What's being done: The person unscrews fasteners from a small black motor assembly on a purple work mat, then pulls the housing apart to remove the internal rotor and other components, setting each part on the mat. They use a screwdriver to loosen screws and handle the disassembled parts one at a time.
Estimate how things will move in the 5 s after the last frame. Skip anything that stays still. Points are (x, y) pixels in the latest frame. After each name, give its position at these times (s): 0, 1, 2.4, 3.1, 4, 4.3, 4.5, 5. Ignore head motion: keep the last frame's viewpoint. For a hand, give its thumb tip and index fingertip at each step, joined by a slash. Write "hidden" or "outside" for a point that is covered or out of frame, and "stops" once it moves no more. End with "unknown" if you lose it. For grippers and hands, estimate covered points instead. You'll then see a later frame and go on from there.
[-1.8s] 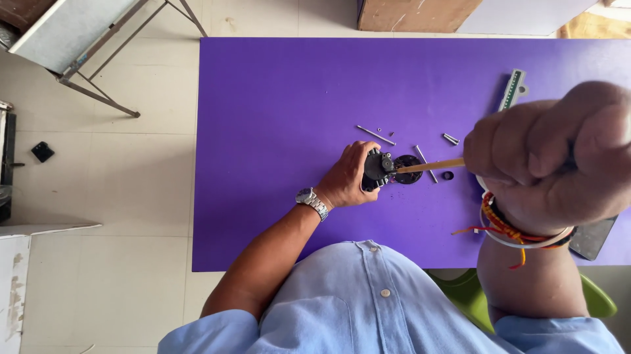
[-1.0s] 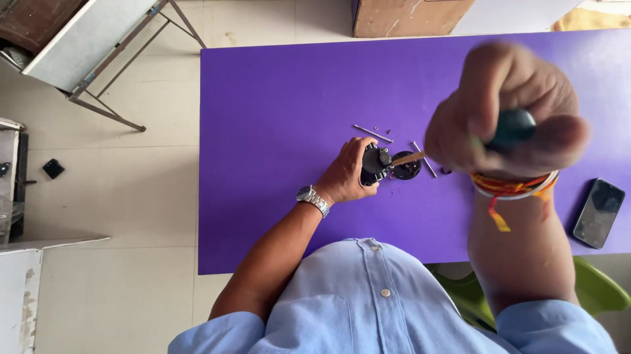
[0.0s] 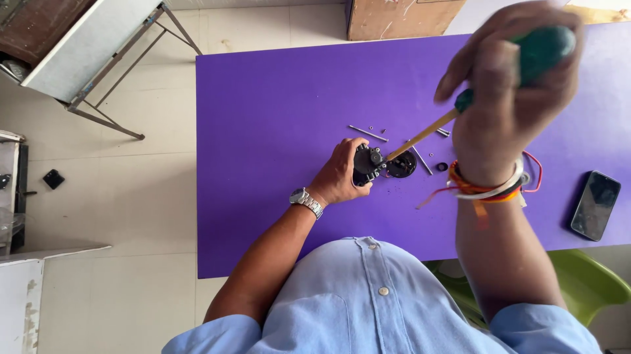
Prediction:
green-handled screwdriver: (459, 108) (431, 115) (450, 112) (439, 114) (477, 101) (470, 102) (477, 87) (489, 109)
right hand: (535, 88)/(501, 54) (516, 82)/(510, 55) (405, 128)/(426, 120) (401, 135)/(411, 108) (421, 130)/(426, 107) (415, 136)/(427, 100) (404, 139)/(419, 108) (415, 129)/(417, 102)

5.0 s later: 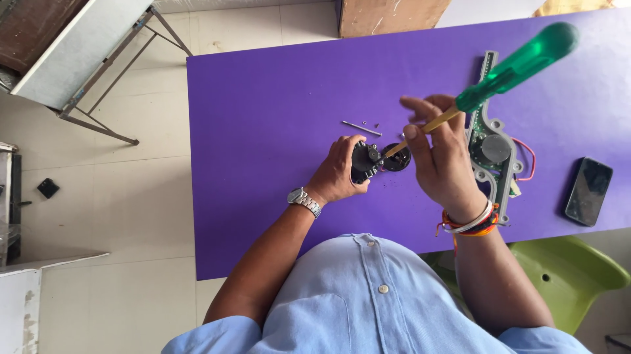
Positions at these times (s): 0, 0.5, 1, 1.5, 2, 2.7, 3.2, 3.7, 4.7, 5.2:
small black plastic cap: (374, 154) (374, 154) (374, 154) (374, 154) (374, 154) (374, 155) (371, 157) (398, 149) (397, 158) (392, 180)
right hand: (409, 126)/(410, 99) (409, 138)/(420, 110) (472, 126)/(470, 114) (422, 166)/(428, 163) (411, 153)/(416, 151) (376, 165)/(382, 164) (376, 169)/(380, 159) (410, 151)/(410, 150) (414, 162)/(403, 163) (408, 183)/(401, 185)

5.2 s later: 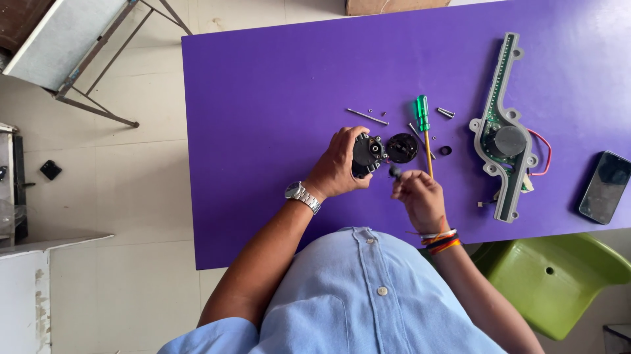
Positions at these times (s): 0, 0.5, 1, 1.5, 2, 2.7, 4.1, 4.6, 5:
small black plastic cap: (395, 172) (376, 188) stops
small round metal insert: (376, 148) (376, 148) (378, 144) (383, 146) (388, 148) (417, 119) hidden hidden (395, 185)
right hand: (413, 175)/(405, 176) (386, 191)/(390, 185) (384, 152)/(380, 141) (382, 155)/(380, 144) (389, 148)/(389, 140) (426, 117)/(414, 123) (387, 167)/(379, 150) (406, 173)/(410, 170) (402, 183)/(406, 174)

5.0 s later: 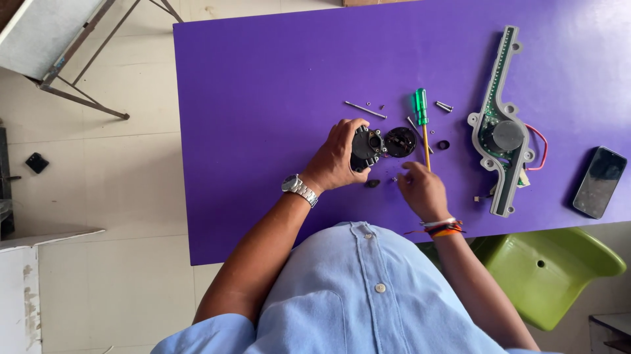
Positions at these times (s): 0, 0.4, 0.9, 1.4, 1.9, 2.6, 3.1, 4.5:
green-handled screwdriver: (426, 148) (427, 153) (482, 89) (439, 85) (442, 94) (468, 88) (427, 149) (398, 157)
black motor assembly: (367, 148) (366, 147) (364, 147) (365, 145) (364, 146) (361, 146) (360, 147) (342, 145)
left hand: (367, 168)/(367, 124) (366, 167)/(367, 124) (366, 168)/(367, 124) (367, 167)/(365, 121) (366, 168)/(365, 123) (362, 165)/(362, 124) (361, 167)/(362, 125) (342, 163)/(341, 119)
right hand: (396, 178)/(401, 169) (425, 177)/(434, 174) (441, 131)/(446, 107) (395, 125)/(403, 109) (393, 128)/(403, 117) (462, 132)/(464, 131) (426, 171)/(434, 169) (450, 273)/(473, 271)

